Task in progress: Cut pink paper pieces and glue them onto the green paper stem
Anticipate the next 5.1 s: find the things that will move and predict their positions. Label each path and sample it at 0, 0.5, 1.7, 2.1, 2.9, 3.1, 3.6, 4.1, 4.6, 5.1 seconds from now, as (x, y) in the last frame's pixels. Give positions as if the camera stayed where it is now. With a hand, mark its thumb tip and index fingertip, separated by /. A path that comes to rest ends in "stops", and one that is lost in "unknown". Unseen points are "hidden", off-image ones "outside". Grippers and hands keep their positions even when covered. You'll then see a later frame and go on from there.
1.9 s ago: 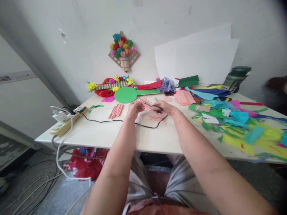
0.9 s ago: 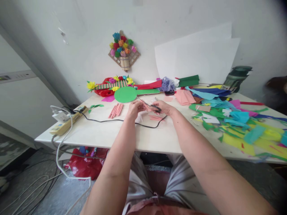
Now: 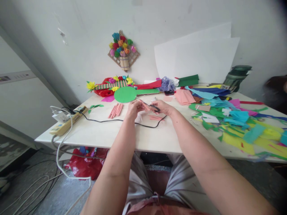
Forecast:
black-handled scissors: (150, 106) (150, 105) (149, 105) (152, 102) (173, 99) (172, 104) (176, 103) stops
rolled pink paper tube: (146, 106) (145, 106) (146, 107) (145, 106) (139, 107) (138, 107) (142, 107) (144, 105) stops
pink paper sheet: (147, 113) (147, 113) (147, 113) (148, 111) (146, 106) (145, 106) (154, 102) (173, 98) (176, 98) (176, 98)
left hand: (141, 103)/(142, 104) (141, 102)/(141, 102) (142, 102)/(139, 104) (141, 102)/(139, 104) (135, 102)/(136, 102) (134, 103)/(136, 103) (139, 103)/(139, 103) (139, 101)/(138, 103) (141, 101)/(140, 103) (144, 102)/(144, 102)
right hand: (147, 108)/(150, 110) (148, 107)/(150, 110) (147, 105)/(150, 109) (151, 101)/(151, 105) (172, 105)/(175, 102) (173, 103)/(175, 100) (153, 99)/(157, 102) (177, 97)/(178, 96) (145, 104)/(146, 103) (145, 103)/(146, 108)

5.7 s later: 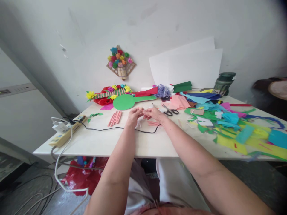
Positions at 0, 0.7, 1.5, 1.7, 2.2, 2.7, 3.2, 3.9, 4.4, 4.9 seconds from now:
rolled pink paper tube: (143, 112) (144, 114) (144, 112) (144, 110) (147, 109) (145, 112) (145, 110) (147, 122) stops
left hand: (142, 109)/(141, 111) (140, 108)/(140, 110) (140, 107)/(140, 109) (136, 105)/(137, 107) (141, 106)/(142, 110) (141, 107)/(141, 111) (140, 107)/(141, 110) (136, 106)/(136, 109) (146, 118)/(146, 117) (145, 122)/(146, 121)
right hand: (142, 112)/(143, 116) (142, 113)/(146, 117) (143, 113)/(146, 116) (144, 113)/(147, 115) (146, 111)/(149, 113) (143, 113)/(147, 116) (147, 111)/(150, 114) (159, 110)/(160, 112) (161, 109)/(162, 108) (160, 108)/(161, 106)

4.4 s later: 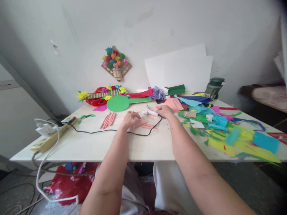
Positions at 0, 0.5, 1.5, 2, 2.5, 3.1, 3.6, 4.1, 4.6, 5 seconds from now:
pink paper sheet: (169, 104) (169, 104) (169, 104) (171, 104) (166, 102) (135, 113) (133, 117) stops
left hand: (140, 120)/(140, 119) (140, 125)/(141, 123) (140, 121)/(142, 117) (144, 122)/(143, 120) (141, 112)/(141, 113) (138, 111)/(136, 113) (137, 112)/(134, 107) (135, 110)/(133, 108) (136, 110)/(134, 114) (136, 109)/(134, 113)
right hand: (156, 111)/(157, 110) (155, 110)/(156, 108) (164, 100)/(162, 102) (173, 111)/(168, 107) (166, 101)/(165, 103) (141, 109)/(143, 113) (141, 113)/(144, 113) (140, 115)/(143, 115) (140, 111)/(142, 114) (141, 112)/(143, 114)

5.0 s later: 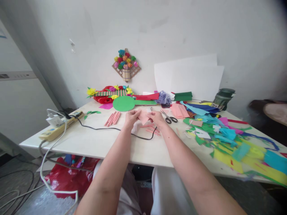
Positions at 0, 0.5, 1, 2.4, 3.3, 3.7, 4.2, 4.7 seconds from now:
pink paper sheet: (144, 118) (146, 116) (150, 122) (144, 116) (137, 110) (137, 110) (144, 117) (147, 119)
left hand: (142, 111)/(140, 114) (142, 112)/(139, 117) (147, 117)/(144, 120) (143, 114)/(142, 115) (135, 108)/(132, 110) (135, 108)/(133, 111) (143, 115)/(141, 116) (145, 118)/(144, 119)
right hand: (146, 114)/(148, 117) (148, 112)/(150, 115) (146, 114)/(147, 116) (146, 112)/(147, 115) (138, 125)/(137, 124) (140, 123)/(138, 123) (147, 114)/(147, 112) (147, 113)/(147, 113)

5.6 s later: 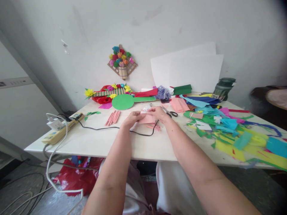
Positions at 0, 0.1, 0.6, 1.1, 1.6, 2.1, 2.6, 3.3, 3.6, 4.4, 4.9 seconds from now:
left hand: (145, 116)/(146, 117) (146, 116)/(146, 117) (144, 114)/(145, 116) (143, 112)/(143, 115) (143, 111)/(143, 114) (144, 111)/(144, 115) (143, 112)/(144, 112) (143, 112)/(143, 110) (143, 112)/(144, 110) (140, 109)/(143, 110) (143, 112)/(143, 110)
right hand: (145, 113)/(148, 113) (145, 113)/(148, 113) (146, 113)/(147, 113) (148, 105)/(146, 111) (145, 110)/(146, 113) stops

